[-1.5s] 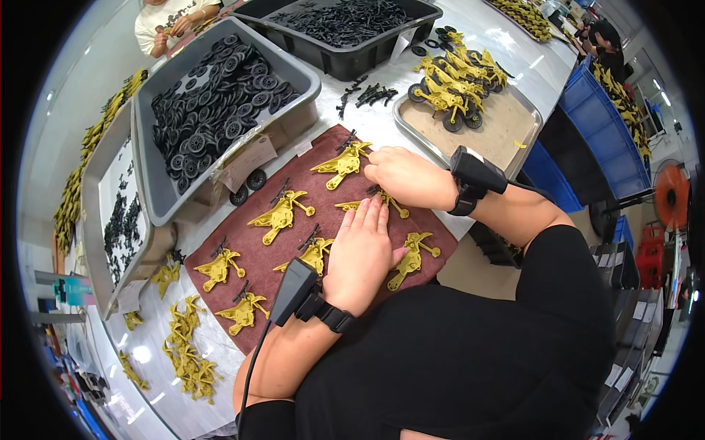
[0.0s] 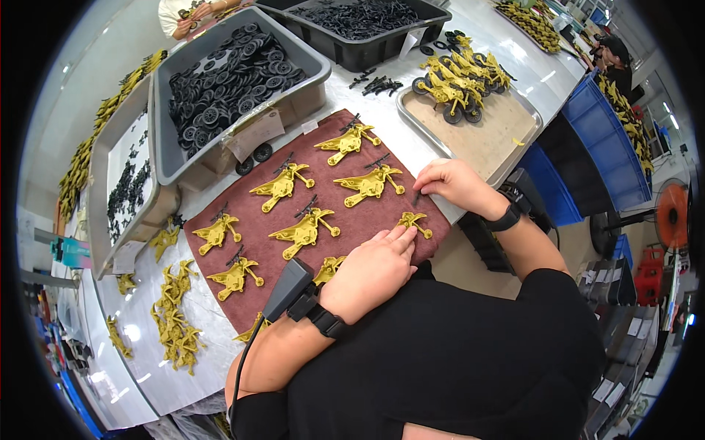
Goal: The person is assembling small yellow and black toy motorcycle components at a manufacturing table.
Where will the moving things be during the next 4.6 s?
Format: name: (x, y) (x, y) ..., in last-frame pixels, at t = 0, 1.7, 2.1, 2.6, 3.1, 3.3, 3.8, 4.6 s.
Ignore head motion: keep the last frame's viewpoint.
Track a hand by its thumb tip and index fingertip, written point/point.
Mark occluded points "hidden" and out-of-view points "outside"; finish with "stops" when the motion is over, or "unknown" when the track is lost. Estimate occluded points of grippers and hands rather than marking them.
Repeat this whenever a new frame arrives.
black toy handlebar: (418, 197) (395, 217) (399, 218) (398, 216) (399, 214) (397, 215) (396, 215) (405, 206)
left hand: (412, 269)/(411, 241) (404, 267)/(406, 241) (406, 270)/(407, 243) (404, 270)/(407, 242) (405, 270)/(409, 241) (404, 270)/(408, 240) (403, 268)/(409, 239) (346, 308)/(344, 271)
right hand: (424, 193)/(417, 186) (409, 210)/(409, 207) (417, 212)/(416, 207) (411, 209)/(411, 204) (409, 210)/(403, 204) (407, 215)/(406, 208) (409, 209)/(406, 205) (391, 75)/(391, 68)

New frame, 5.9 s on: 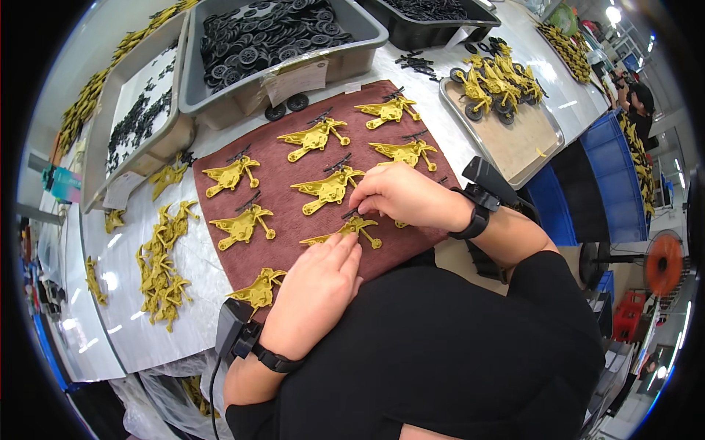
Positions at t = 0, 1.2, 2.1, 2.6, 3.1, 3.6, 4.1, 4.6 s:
black toy handlebar: hidden hidden (341, 144) (281, 251) (261, 261) (259, 268) (259, 273) (257, 267)
left hand: (352, 281)/(356, 246) (354, 283)/(354, 253) (298, 309)/(291, 281) (284, 320)/(273, 293) (285, 318)/(272, 291) (286, 317)/(274, 291) (289, 314)/(275, 288) (280, 316)/(272, 290)
right hand: (364, 210)/(357, 204) (382, 151)/(371, 146) (352, 143)/(346, 133) (294, 244)/(291, 236) (274, 256)/(273, 248) (276, 256)/(277, 251) (276, 262)/(274, 257) (284, 233)/(267, 227)

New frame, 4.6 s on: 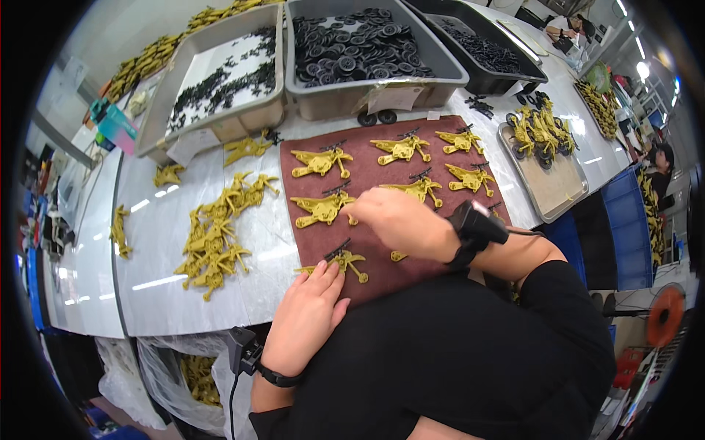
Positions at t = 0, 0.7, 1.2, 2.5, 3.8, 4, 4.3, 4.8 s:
black toy wheel: (367, 118) (335, 126) (310, 133) (295, 178) (295, 169) stops
black toy wheel: (387, 117) (370, 128) (359, 137) (343, 179) hidden hidden (343, 170) (343, 170)
handful of black toy wheels: hidden hidden hidden hidden hidden hidden (351, 60) (336, 87)
left hand: (343, 302)/(341, 275) (363, 131)/(362, 132) (302, 135)/(301, 128) (289, 175)/(288, 166) (354, 244)/(344, 226) (353, 242)/(343, 228) (350, 234)/(342, 227) (348, 228)/(339, 224)
right hand: (368, 224)/(353, 215) (377, 132)/(384, 125) (366, 133)/(364, 127) (348, 171)/(350, 165) (342, 198)/(339, 192) (340, 190)/(340, 187) (345, 71)/(346, 42) (342, 103)/(325, 85)

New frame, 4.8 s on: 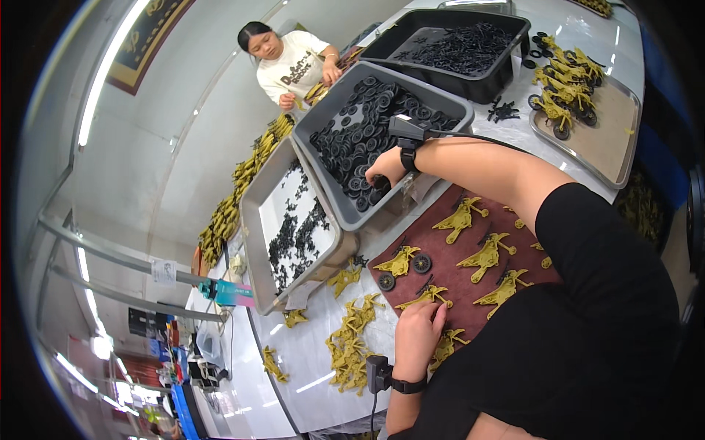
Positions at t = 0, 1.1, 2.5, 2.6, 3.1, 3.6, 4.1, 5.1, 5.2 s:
handful of black toy wheels: (380, 183) (411, 276) (407, 265) (407, 265) (430, 255) (432, 256) (437, 256) (456, 255) (453, 255)
black toy wheel: hidden hidden (421, 242) (420, 243) (453, 215) (483, 208) stops
left hand: (444, 308)/(437, 306) (372, 266)/(400, 246) (381, 248)/(398, 236) (381, 249)/(398, 236) (407, 237)/(423, 227) (412, 238)/(426, 230) (418, 238)/(432, 231) (438, 233)/(456, 225) (432, 234)/(451, 226)
right hand: (394, 193)/(371, 186) (427, 286)/(397, 272) (446, 230)/(440, 226) (446, 230)/(440, 225) (444, 209)/(442, 212) (475, 203)/(472, 198) (475, 206)/(473, 201) (466, 224)/(459, 216) (470, 213)/(461, 205)

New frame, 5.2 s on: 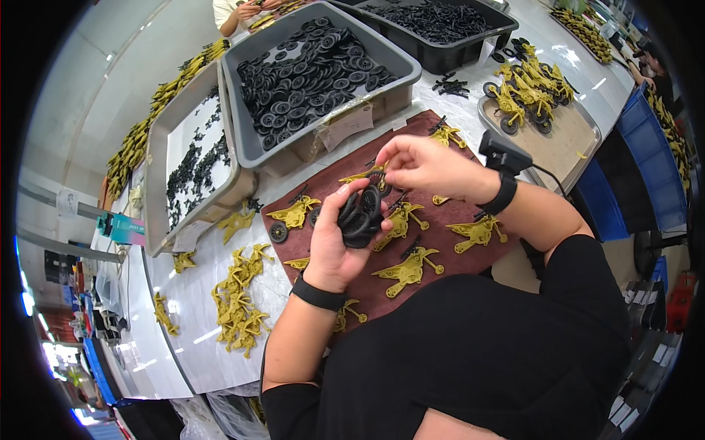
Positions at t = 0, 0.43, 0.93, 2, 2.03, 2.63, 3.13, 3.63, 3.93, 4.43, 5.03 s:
handful of black toy wheels: (360, 217) (351, 221) (366, 220) (382, 228) (383, 228) (376, 231) (392, 235) (429, 233) (431, 231) (425, 226) (433, 228)
black toy wheel: (380, 181) (421, 156) hidden (421, 159) stops
black toy wheel: hidden hidden (378, 203) (415, 170) (413, 172) (461, 143) stops
black toy wheel: hidden hidden hidden hidden hidden (397, 192) (414, 197) (449, 195) (480, 180) (479, 191) (483, 193)
left hand: (340, 188)/(363, 184) (333, 193)/(353, 190) (351, 189)/(373, 188) (372, 193)/(401, 184) (375, 193)/(405, 184) (363, 200)/(392, 188) (383, 203)/(412, 194) (425, 197)/(448, 191) (428, 198)/(449, 194) (417, 192)/(436, 199) (421, 195)/(441, 202)
right hand: (389, 175)/(380, 165) (426, 149)/(417, 144) (383, 186)/(380, 185) (421, 152)/(416, 144) (417, 157)/(414, 148) (462, 136)/(462, 134) (460, 138)/(462, 133) (455, 182)/(447, 179) (483, 172)/(480, 167) (481, 183)/(480, 178) (474, 178)/(473, 172)

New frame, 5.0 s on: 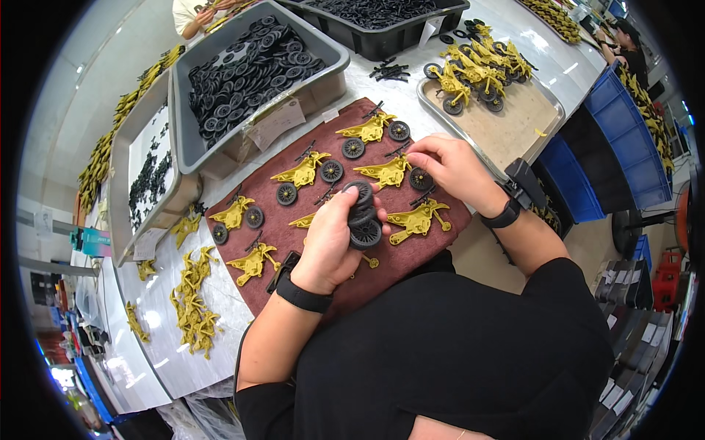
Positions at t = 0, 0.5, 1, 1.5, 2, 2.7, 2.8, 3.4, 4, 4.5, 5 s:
handful of black toy wheels: (362, 219) (335, 238) (306, 251) (284, 250) (275, 260) (280, 262) (280, 261) (301, 262) (262, 277) (271, 286) (241, 303)
black toy wheel: (359, 195) (377, 182) (369, 189) (367, 188) (367, 188) (367, 188) (367, 188) (367, 188) (367, 188) (367, 188) hidden
black toy wheel: (366, 232) (369, 217) (381, 209) (377, 210) (361, 210) (362, 214) (361, 214) hidden hidden hidden hidden
black toy wheel: hidden hidden (308, 249) (288, 243) (278, 251) (284, 254) (284, 253) (307, 252) (315, 236) hidden hidden
black toy wheel: hidden hidden hidden hidden hidden hidden hidden hidden hidden (268, 271) (284, 261)
left hand: (346, 185)/(371, 191) (330, 207)/(347, 206) (295, 224)/(310, 214) (270, 229)/(286, 215) (262, 243)/(276, 227) (266, 244)/(281, 229) (267, 245)/(281, 230) (292, 242)/(299, 226) (247, 263)/(251, 242) (272, 278)/(261, 254) (235, 291)/(225, 271)
right hand: (411, 163)/(411, 157) (378, 174)/(372, 165) (369, 184)/(369, 175) (379, 225)/(388, 204) (362, 202)/(359, 193) (361, 205)/(358, 199) (361, 207)/(358, 200) (318, 236)/(314, 223) (314, 229)/(311, 222) (270, 271)/(268, 259) (279, 258)/(281, 252)

